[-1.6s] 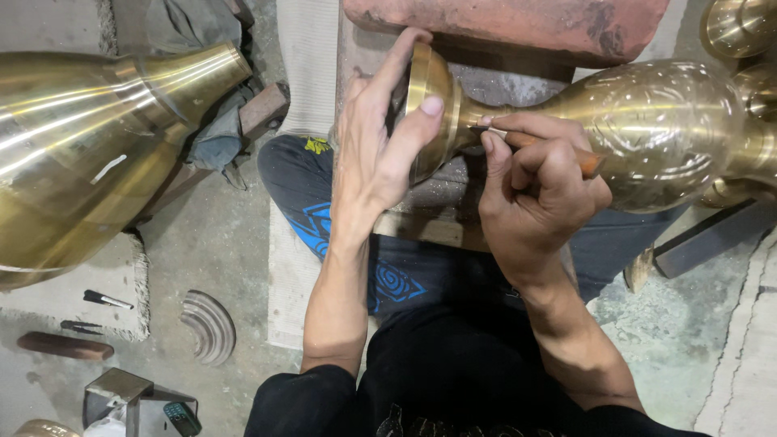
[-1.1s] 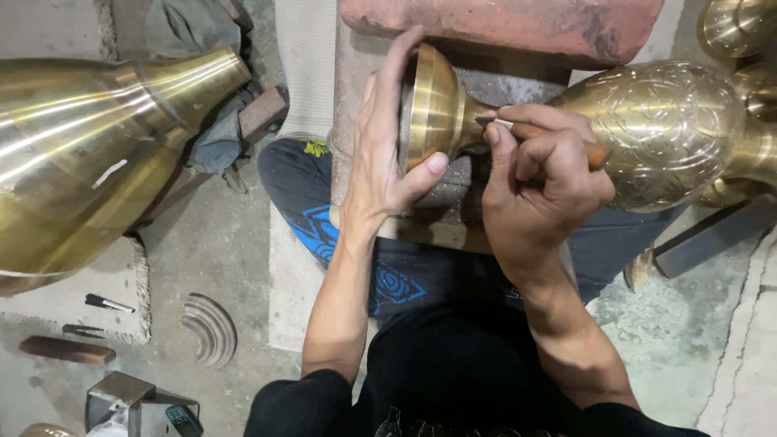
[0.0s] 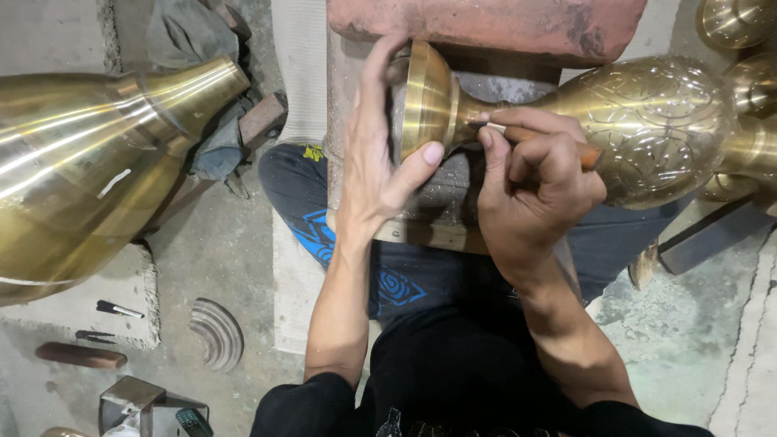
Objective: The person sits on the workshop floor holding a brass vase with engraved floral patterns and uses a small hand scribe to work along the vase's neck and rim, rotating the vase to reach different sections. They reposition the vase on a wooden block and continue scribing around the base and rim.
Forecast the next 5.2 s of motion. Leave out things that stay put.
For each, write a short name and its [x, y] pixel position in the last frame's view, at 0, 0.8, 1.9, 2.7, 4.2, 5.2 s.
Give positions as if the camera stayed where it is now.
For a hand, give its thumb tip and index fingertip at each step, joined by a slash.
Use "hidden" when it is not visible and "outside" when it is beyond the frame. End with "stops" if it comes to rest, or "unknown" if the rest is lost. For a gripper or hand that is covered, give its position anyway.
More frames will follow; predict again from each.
engraved brass vase: [631, 131] [633, 130] [621, 135] [623, 133] [615, 133] [614, 132]
wooden-handled scribe: [532, 140] [534, 143] [527, 129] [520, 134] [513, 137] [511, 143]
left hand: [445, 146]/[388, 35] [450, 133]/[401, 85] [418, 163]/[404, 159] [426, 152]/[402, 165] [415, 123]/[396, 142] [413, 114]/[397, 136]
right hand: [485, 126]/[516, 166] [489, 130]/[525, 175] [484, 118]/[490, 129] [475, 111]/[496, 163] [467, 117]/[493, 168] [462, 123]/[489, 172]

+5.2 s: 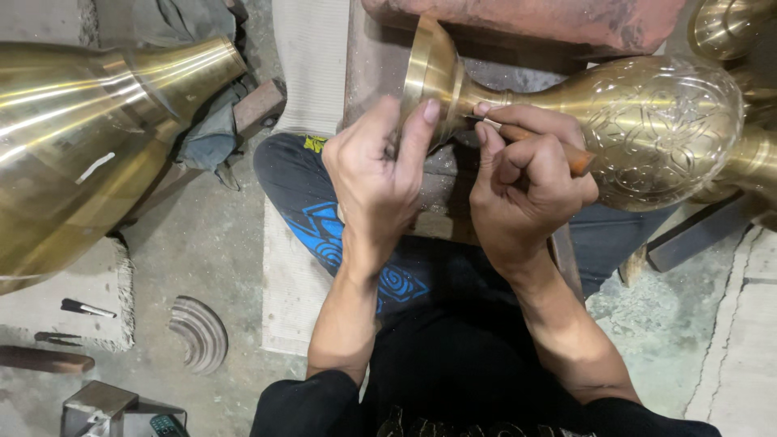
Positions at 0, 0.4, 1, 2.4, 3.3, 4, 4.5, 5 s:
engraved brass vase: [631, 130] [630, 130] [628, 130] [613, 138] [618, 136] stops
wooden-handled scribe: [528, 138] [528, 142] [524, 137] [509, 134] stops
left hand: [429, 105]/[409, 128] [422, 143]/[401, 157] [420, 133]/[414, 124] [400, 152]/[389, 154] [406, 136]/[392, 136] [406, 130]/[393, 136] [413, 146]/[398, 141] [414, 118]/[402, 118]
right hand: [478, 116]/[505, 166] [476, 119]/[503, 166] [477, 119]/[503, 163] [466, 119]/[491, 131] [463, 118]/[495, 155] stops

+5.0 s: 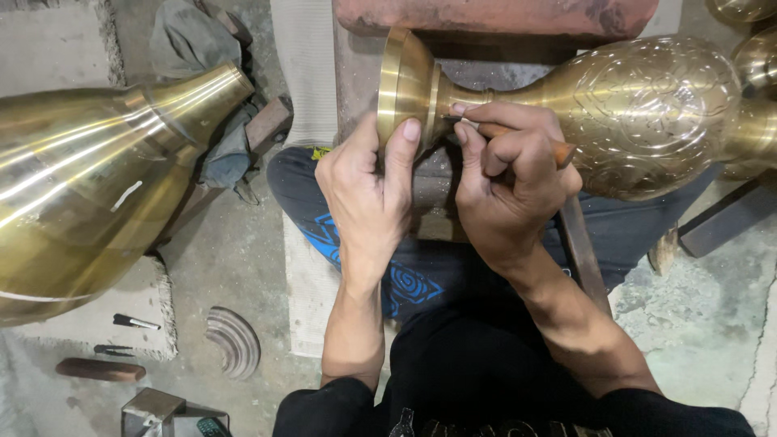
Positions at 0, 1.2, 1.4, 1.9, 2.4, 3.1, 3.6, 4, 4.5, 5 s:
left hand: [410, 123]/[400, 123] [412, 148]/[401, 141] [413, 147]/[402, 143] [414, 148]/[399, 144] [411, 125]/[388, 154] [413, 158]/[402, 155] [416, 144]/[402, 145] [407, 142]/[398, 139] [411, 148]/[403, 150] [409, 143]/[401, 137]

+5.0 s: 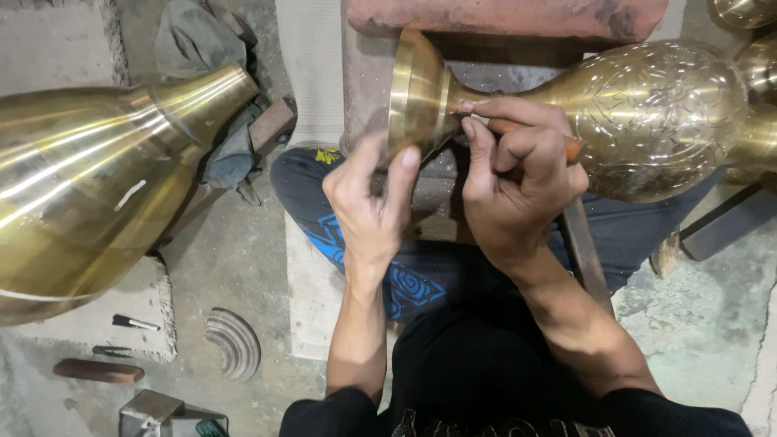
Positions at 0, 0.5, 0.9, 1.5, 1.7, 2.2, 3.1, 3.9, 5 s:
left hand: [414, 144]/[406, 138] [417, 142]/[403, 153] [410, 132]/[402, 130] [411, 135]/[395, 159] [403, 116]/[384, 157] [409, 147]/[401, 156] [417, 148]/[406, 154] [410, 145]/[396, 163] [412, 140]/[395, 161]
right hand: [467, 115]/[502, 155] [469, 116]/[503, 164] [469, 119]/[502, 164] [467, 123]/[503, 168] stops

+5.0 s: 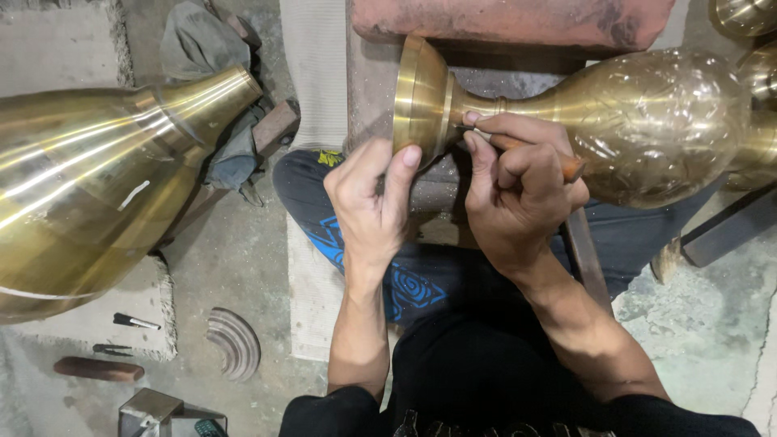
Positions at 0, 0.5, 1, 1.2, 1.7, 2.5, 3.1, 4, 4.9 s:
engraved brass vase: [634, 127] [627, 127] [611, 129] [607, 129] [601, 135] [599, 134] [659, 105] [653, 118] [637, 128]
left hand: [414, 145]/[398, 165] [408, 112]/[383, 156] [402, 119]/[382, 159] [398, 119]/[389, 154] [395, 118]/[398, 144] [369, 95]/[382, 130] [394, 113]/[406, 131] [475, 183]/[451, 177] [462, 204]/[445, 103]
right hand: [469, 128]/[504, 176] [478, 135]/[511, 174] [715, 257]/[732, 278] [725, 253]/[742, 270] [745, 215]/[766, 227] [763, 178]/outside outside outside unknown

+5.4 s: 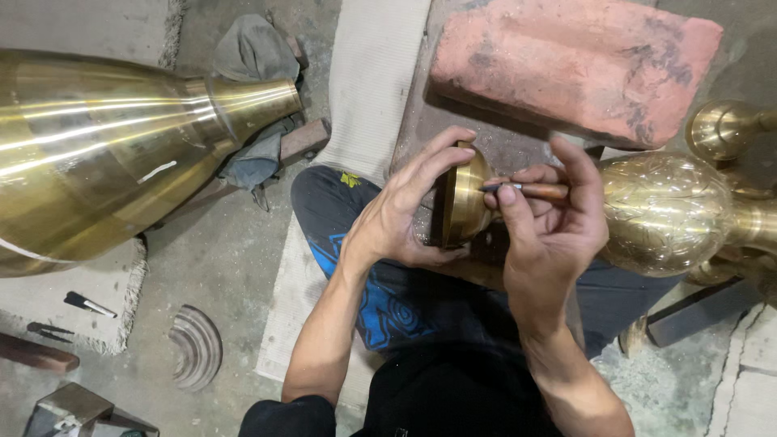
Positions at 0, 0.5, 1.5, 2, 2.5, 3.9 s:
left hand: [464, 249]/[470, 150] [459, 271]/[467, 155] [458, 255]/[465, 148] [450, 252]/[443, 241] [449, 239]/[441, 234] [446, 214]/[439, 211]
right hand: [507, 187]/[555, 140] [493, 193]/[502, 190] [487, 195]/[496, 210] [482, 189]/[493, 204] [478, 193]/[494, 212] [474, 188]/[491, 210]

